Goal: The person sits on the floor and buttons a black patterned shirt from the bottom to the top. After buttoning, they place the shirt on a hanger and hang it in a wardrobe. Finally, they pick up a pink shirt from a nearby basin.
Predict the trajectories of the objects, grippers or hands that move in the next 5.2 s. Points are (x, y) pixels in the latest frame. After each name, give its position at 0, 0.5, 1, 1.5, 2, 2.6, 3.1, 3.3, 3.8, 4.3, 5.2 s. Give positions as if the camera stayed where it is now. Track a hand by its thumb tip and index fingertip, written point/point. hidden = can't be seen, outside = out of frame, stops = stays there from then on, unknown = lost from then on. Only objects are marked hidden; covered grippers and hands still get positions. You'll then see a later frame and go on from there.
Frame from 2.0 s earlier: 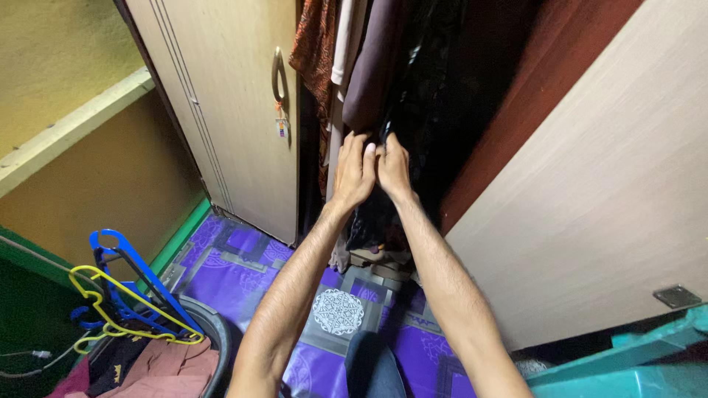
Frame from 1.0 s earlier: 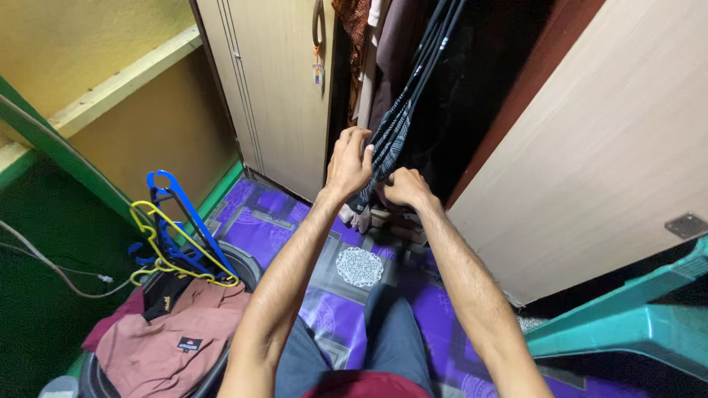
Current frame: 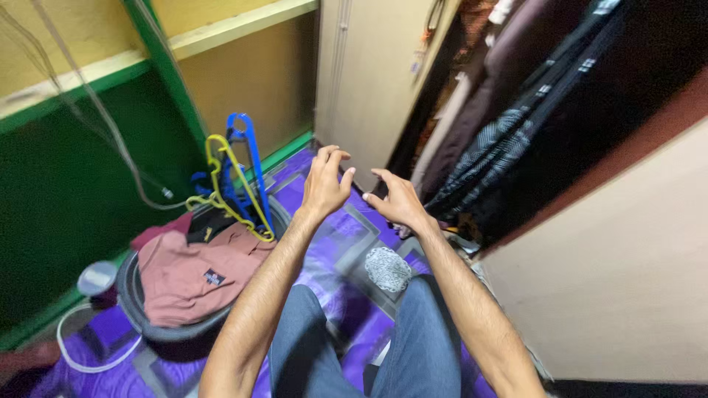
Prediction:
pink shirt: (199, 271) (199, 271) (199, 271) (198, 283) (198, 276) (200, 259) (200, 222) (201, 214) (215, 293) (207, 316) (207, 303)
left hand: (351, 171)/(346, 156) (261, 215)/(252, 206) (178, 263)/(172, 260) (183, 305)/(169, 293) (171, 291)/(165, 285) (116, 272)/(111, 273) (135, 239)/(102, 223) (176, 260)/(126, 240) (160, 311)/(134, 313) (217, 268)/(192, 265) (154, 289)/(152, 289)
right hand: (366, 198)/(375, 171) (294, 232)/(296, 205) (255, 262)/(254, 243) (238, 281)/(243, 263) (230, 275)/(233, 274) (180, 286)/(160, 249) (166, 224)/(151, 223) (163, 212)/(149, 214) (221, 238)/(234, 243) (240, 255)/(236, 238) (248, 258)/(247, 241)

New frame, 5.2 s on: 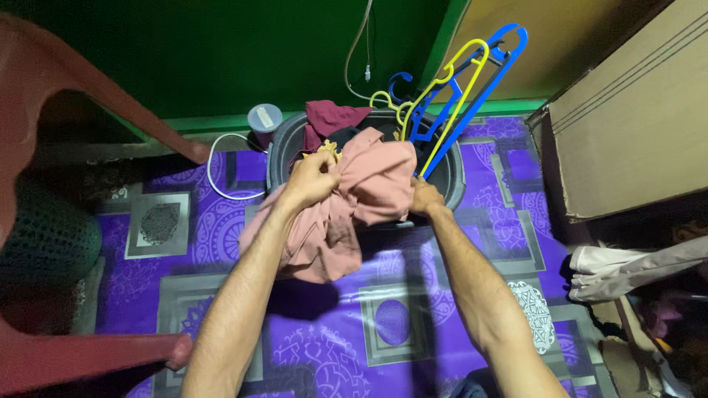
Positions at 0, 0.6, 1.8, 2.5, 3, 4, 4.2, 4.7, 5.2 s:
pink shirt: (337, 205) (363, 244) (409, 263) (427, 234) (429, 229) (407, 249) (405, 264) (409, 228) (416, 224)
left hand: (333, 177)/(331, 175) (360, 182)/(349, 177) (404, 210)/(390, 213) (398, 208)/(389, 205) (359, 197)/(340, 195) (367, 167)/(364, 162) (391, 171)/(393, 160) (394, 201)/(392, 134) (354, 180)/(354, 171)
right hand: (401, 198)/(409, 179) (407, 210)/(412, 213) (451, 192)/(445, 162) (497, 137)/(476, 134) (540, 129)/(526, 127) (452, 194)/(483, 148) (409, 227)/(415, 160) (443, 175)/(427, 156) (499, 147)/(477, 128)

